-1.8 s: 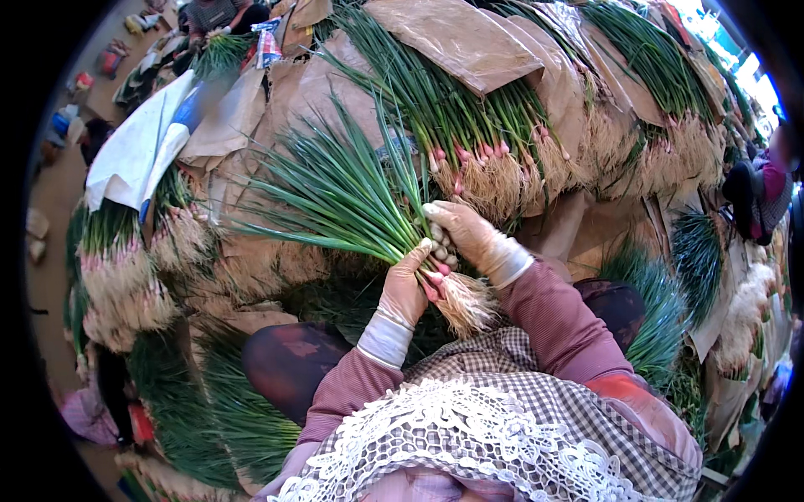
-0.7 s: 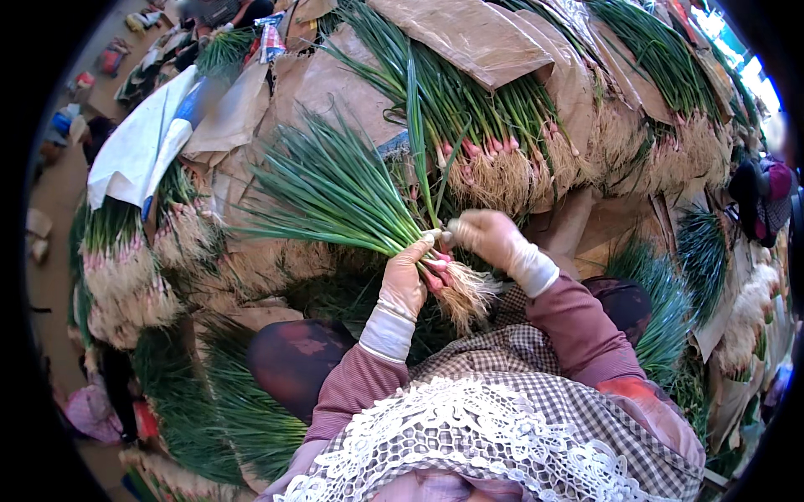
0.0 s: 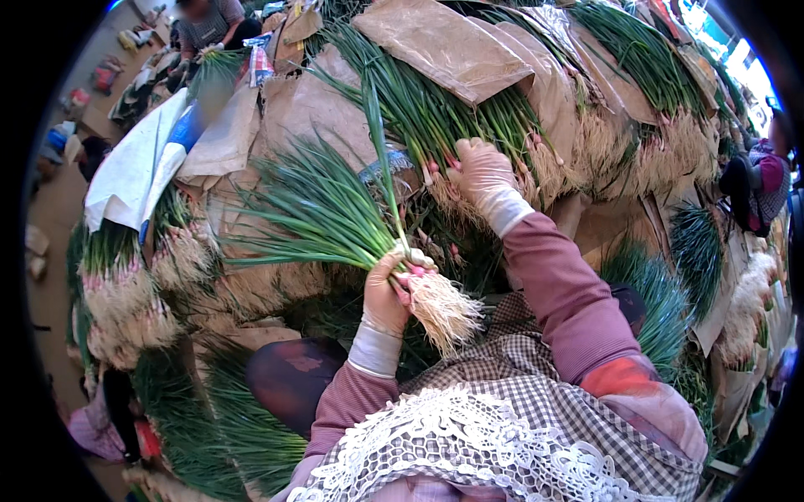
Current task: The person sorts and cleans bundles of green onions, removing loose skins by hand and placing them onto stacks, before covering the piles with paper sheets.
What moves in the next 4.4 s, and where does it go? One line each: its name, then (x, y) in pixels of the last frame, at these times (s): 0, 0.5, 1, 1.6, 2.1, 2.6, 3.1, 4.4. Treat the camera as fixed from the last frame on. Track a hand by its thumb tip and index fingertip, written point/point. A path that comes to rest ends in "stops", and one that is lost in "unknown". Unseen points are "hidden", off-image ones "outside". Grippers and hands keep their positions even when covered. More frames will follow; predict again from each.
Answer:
thick bunch of green onions: (356, 233) (352, 228) (364, 236) (373, 236) (384, 237) (380, 238) (252, 261) (334, 238)
left hand: (396, 251)/(411, 246) (399, 254)/(412, 248) (414, 251)/(433, 246) (424, 256)/(435, 262) (423, 265)/(437, 272) (413, 260)/(432, 259) (289, 327)/(302, 286) (375, 258)/(394, 239)
right hand: (451, 168)/(462, 155) (467, 182)/(464, 194) (460, 260)/(456, 268) (423, 212)/(422, 212) (440, 184)/(427, 199) (427, 206)/(423, 213) (418, 241)/(410, 232) (431, 174)/(448, 186)

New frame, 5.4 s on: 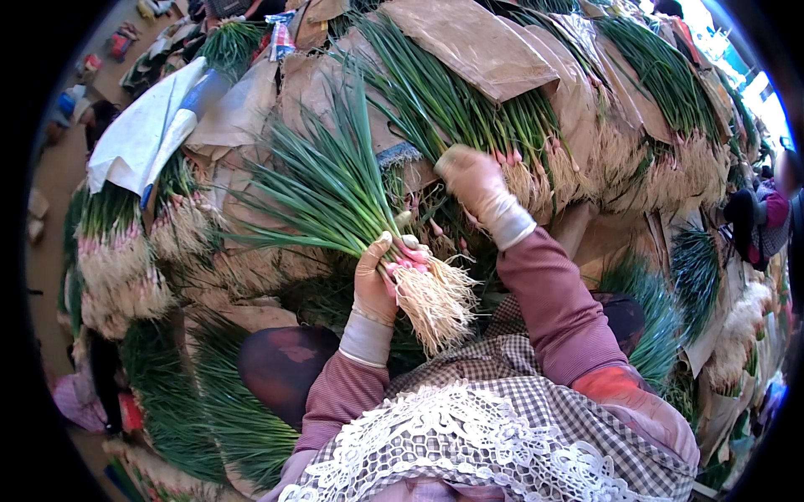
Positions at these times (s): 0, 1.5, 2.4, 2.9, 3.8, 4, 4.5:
thick bunch of green onions: (358, 213) (357, 219) (362, 223) (358, 230) (331, 225) (362, 228) (378, 220)
left hand: (384, 240)/(404, 220) (392, 240)/(404, 234) (387, 238)/(400, 232) (360, 241)/(382, 225) (335, 240)/(356, 221) (393, 246)/(412, 231) (419, 243)/(440, 229)
right hand: (439, 164)/(440, 163) (441, 200)/(434, 221) (405, 191)/(406, 207) (507, 253)/(509, 253) (557, 131)/(550, 132) (507, 151)/(503, 154) (490, 240)/(505, 238)

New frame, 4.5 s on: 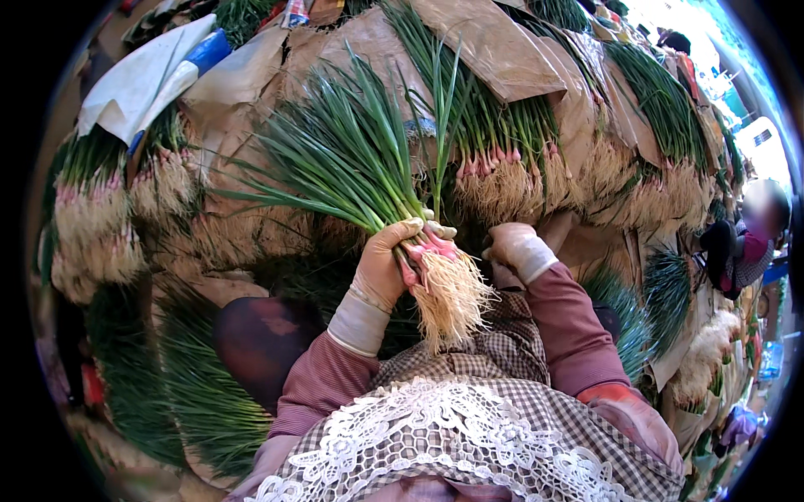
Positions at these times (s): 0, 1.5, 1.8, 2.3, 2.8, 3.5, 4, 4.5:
thick bunch of green onions: (379, 195) (368, 217) (315, 223) (143, 430) (226, 417) (222, 416) (222, 416) hidden
left hand: (412, 226)/(433, 214) (430, 236)/(446, 221) (416, 253)/(418, 216) (155, 407)/(151, 386) (244, 411)/(249, 400) (296, 398)/(279, 384) (320, 407)/(313, 385) (162, 369)/(144, 345)
right hand: (473, 234)/(488, 234) (461, 276)/(457, 198) (469, 317)/(432, 277) (452, 202)/(443, 214) (437, 227)/(431, 236) (431, 265)/(432, 270) (436, 281)/(437, 278) (435, 264)/(449, 246)

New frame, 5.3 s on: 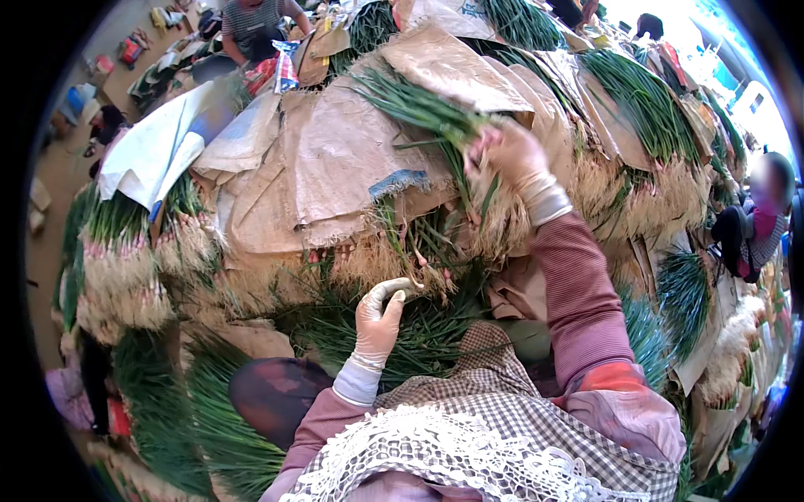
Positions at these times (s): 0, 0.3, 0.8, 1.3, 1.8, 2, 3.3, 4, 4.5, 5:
thin bunch of green onions: hidden hidden hidden (366, 229) (351, 236) (376, 243) (380, 241) (346, 242) (374, 244) (391, 240)
left hand: (401, 295)/(405, 284) (432, 277)/(438, 267) (415, 267)/(427, 280) (391, 259)/(413, 257) (395, 257)/(421, 259) (407, 262)/(427, 265) (408, 281)/(448, 273) (388, 258)/(413, 266) (411, 270)/(426, 267) (427, 278)/(444, 279)
right hand: (479, 148)/(488, 131) (464, 207)/(458, 189) (444, 181)/(447, 179) (419, 214)/(430, 219) (434, 238)/(433, 234) (427, 293)/(434, 292) (411, 289)/(414, 283) (459, 170)/(452, 177) (441, 264)/(445, 278) (460, 209)/(453, 211)

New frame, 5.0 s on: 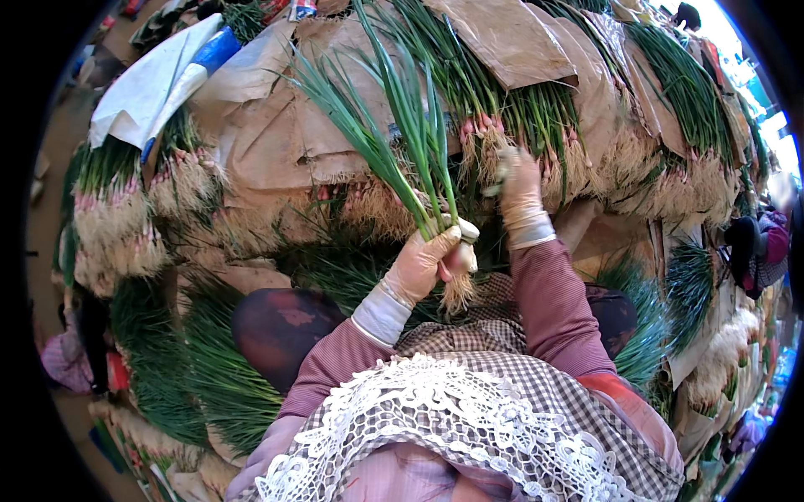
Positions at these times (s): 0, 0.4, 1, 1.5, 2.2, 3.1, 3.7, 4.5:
thin bunch of green onions: (412, 182) (407, 181) (392, 179) (380, 184) (382, 186) (383, 183) (401, 195) (365, 187)
left hand: (449, 228)/(467, 231) (443, 219)/(452, 218) (449, 227)/(463, 226) (427, 208)/(441, 211) (434, 216)/(442, 222) (438, 227)/(434, 225) (452, 239)/(460, 243) (420, 210)/(442, 213)
right hand: (489, 156)/(481, 157) (457, 211)/(460, 209) (481, 115)/(492, 115) (446, 213)/(451, 211) (459, 207)/(464, 212) (486, 206)/(483, 212) (447, 199)/(446, 212) (484, 189)/(486, 194)

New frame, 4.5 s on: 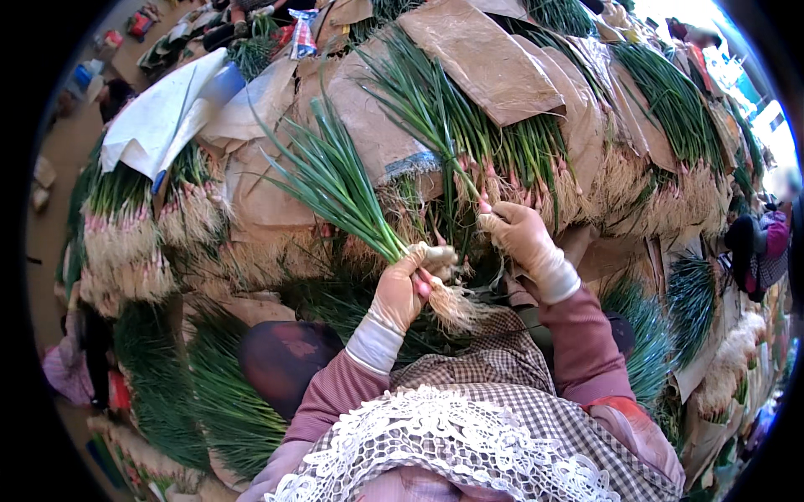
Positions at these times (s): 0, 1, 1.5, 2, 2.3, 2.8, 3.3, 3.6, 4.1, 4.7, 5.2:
thin bunch of green onions: (367, 223) (394, 213) (380, 222) (379, 222) (389, 225) (373, 210) (405, 227) (411, 231) (310, 235) (357, 215) (391, 226)
left hand: (419, 245)/(440, 247) (435, 259)/(447, 262) (439, 256)/(446, 256) (415, 247)/(439, 252) (432, 270)/(435, 283) (412, 252)/(429, 251) (443, 267)/(452, 277) (445, 274)/(461, 275) (363, 327)/(365, 318) (397, 242)/(413, 241) (438, 258)/(448, 268)
right hand: (480, 222)/(483, 227) (490, 163)/(498, 160) (461, 257)/(461, 256) (460, 245)/(469, 243) (502, 163)/(508, 168) (496, 185)/(498, 188) (477, 226)/(456, 241) (455, 218)/(441, 233) (494, 171)/(491, 172) (477, 198)/(477, 203) (443, 229)/(449, 233)

